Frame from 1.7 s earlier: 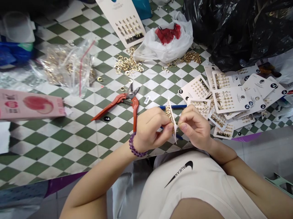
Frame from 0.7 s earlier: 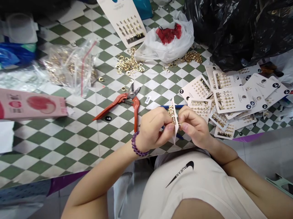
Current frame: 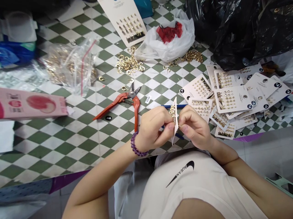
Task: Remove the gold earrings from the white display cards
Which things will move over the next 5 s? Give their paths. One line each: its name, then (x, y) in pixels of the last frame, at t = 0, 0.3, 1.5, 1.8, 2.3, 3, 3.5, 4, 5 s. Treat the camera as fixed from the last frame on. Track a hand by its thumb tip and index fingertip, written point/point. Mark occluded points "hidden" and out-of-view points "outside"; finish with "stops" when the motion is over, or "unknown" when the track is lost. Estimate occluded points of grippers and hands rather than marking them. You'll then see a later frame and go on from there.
white earring display card: (174, 120) (174, 120) (173, 119) (176, 119) (176, 119) (176, 121) (174, 121) (174, 121) (186, 110)
left hand: (173, 122)/(172, 128) (174, 123)/(172, 129) (172, 120)/(173, 125) (176, 122)/(176, 127) (177, 123)/(176, 127) (173, 120)/(174, 125) (170, 118)/(171, 122) (170, 118)/(172, 123) (174, 117)/(182, 109)
right hand: (181, 127)/(179, 128) (180, 127)/(180, 128) (184, 124)/(183, 122) (181, 125)/(182, 125) (181, 126)/(182, 125) (189, 123)/(187, 125) (199, 125)/(195, 124) (200, 128)/(197, 130) (195, 110)/(195, 101)

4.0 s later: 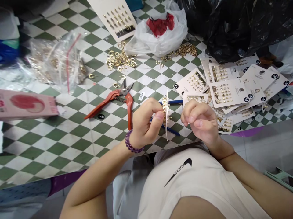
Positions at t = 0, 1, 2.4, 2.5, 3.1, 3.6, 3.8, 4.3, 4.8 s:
white earring display card: (166, 116) (180, 105) (171, 102) (171, 103) (173, 104) (179, 110) (180, 110) (177, 107) (172, 107)
left hand: (160, 113)/(164, 118) (167, 112)/(174, 103) (162, 100)/(162, 92) (162, 99)/(160, 94) (164, 103)/(163, 96) (167, 117)/(173, 114) (167, 120)/(173, 118) (168, 119)/(172, 120) (161, 112)/(154, 101)
right hand: (192, 122)/(190, 125) (189, 105)/(188, 95) (182, 108)/(185, 90) (182, 108)/(184, 91) (187, 106)/(186, 100) (194, 105)/(190, 100) (194, 106)/(190, 101) (192, 113)/(189, 109) (183, 113)/(182, 113)

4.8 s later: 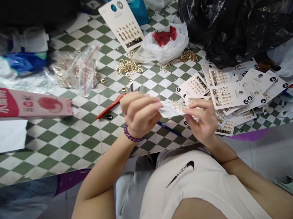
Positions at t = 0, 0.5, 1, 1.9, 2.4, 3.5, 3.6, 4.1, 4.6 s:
white earring display card: (174, 109) (177, 97) (177, 100) (233, 85) stops
blue-handled pliers: (166, 126) (166, 126) (166, 126) (166, 126) (161, 98) (195, 99) (193, 100) (194, 93) outside
left hand: (164, 113)/(159, 102) (161, 103)/(166, 95) (163, 103)/(166, 99) (138, 87)/(164, 103) (97, 87)/(126, 101) (146, 94)/(156, 96) (152, 98)/(160, 98) (166, 106)/(166, 106) (168, 106)/(167, 106)
right hand: (184, 113)/(183, 113) (190, 105)/(192, 98) (189, 107)/(192, 101) (169, 130)/(174, 99) (173, 115)/(180, 88) (188, 120)/(182, 111) (189, 123)/(184, 112) (201, 113)/(184, 101) (169, 5)/(175, 29)

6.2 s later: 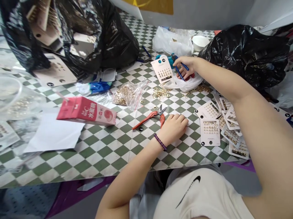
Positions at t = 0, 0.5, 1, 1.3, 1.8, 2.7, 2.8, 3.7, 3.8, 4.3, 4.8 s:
blue-handled pliers: (179, 66) (183, 65) (225, 117) (213, 124) (225, 120) (213, 120) (214, 119) (230, 115) (230, 115) (229, 118) (225, 119)
white plastic bag with red contents: (185, 82) (185, 82) (185, 82) (185, 82) (192, 63) (188, 59) stops
white earring display card: hidden hidden hidden hidden hidden hidden hidden hidden hidden (251, 57) (195, 76)
black plastic bag of cards: (245, 56) (245, 56) (245, 56) (245, 56) (245, 56) (245, 56) (245, 56) (250, 49) (249, 50) (238, 59) (238, 59)
left hand: (185, 126)/(184, 126) (185, 126)/(185, 125) (182, 121)/(184, 116) (179, 102)/(176, 86) (192, 39)/(201, 38) (205, 109)/(202, 107) (213, 97)/(212, 95) (241, 44)/(241, 49) (240, 51)/(240, 58) (259, 41)/(251, 48) (192, 66)/(201, 70)
right hand: (174, 63)/(173, 71) (179, 61)/(181, 74) (231, 122)/(218, 107) (213, 143)/(201, 121) (222, 139)/(209, 115) (214, 138)/(196, 123) (217, 138)/(198, 123) (231, 132)/(210, 117) (231, 132)/(210, 117) (229, 133)/(210, 117) (224, 131)/(206, 118)

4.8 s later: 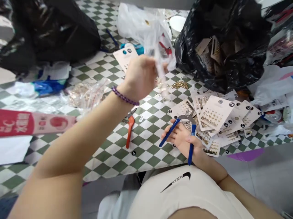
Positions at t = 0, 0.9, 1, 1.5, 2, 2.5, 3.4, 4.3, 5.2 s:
blue-handled pliers: (183, 128) (163, 131) (165, 129) (161, 113) (159, 111) (156, 114) stops
white earring display card: (161, 73) (147, 121) (148, 118) (152, 127) (165, 129) (156, 134) (156, 134) (155, 134) (156, 123)
left hand: (154, 61)/(168, 65) (141, 123)/(146, 119) (141, 122)/(147, 117) (142, 126)/(146, 122) (156, 135)/(161, 131) (148, 135)/(151, 135) (149, 133)/(147, 138) (150, 132)/(147, 136) (150, 125)/(156, 119)
right hand: (186, 139)/(173, 122) (166, 140)/(163, 122) (168, 138)/(166, 121) (163, 120)/(163, 96) (164, 117)/(165, 100) (123, 108)/(122, 107) (112, 92)/(111, 93) (124, 95)/(125, 97) (158, 132)/(155, 130)

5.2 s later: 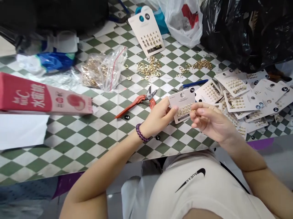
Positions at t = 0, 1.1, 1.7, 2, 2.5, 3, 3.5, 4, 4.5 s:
white earring display card: (182, 105) (177, 104) (181, 107) (182, 106) (182, 106) (184, 109) (184, 109) (175, 102) (174, 98)
left hand: (177, 107)/(180, 102) (177, 101)/(175, 97) (178, 104)/(180, 101) (178, 104)/(176, 107) (178, 104)/(177, 108) (179, 107)/(180, 107) (178, 107)/(180, 107) (172, 99)/(173, 99) (168, 95)/(169, 94)
right hand: (198, 110)/(192, 109) (183, 118)/(178, 119) (182, 123)/(176, 124) (178, 122)/(174, 124) (178, 121)/(170, 122) (163, 70)/(158, 72) (162, 66)/(162, 68) (182, 104)/(182, 109) (181, 107)/(180, 110)

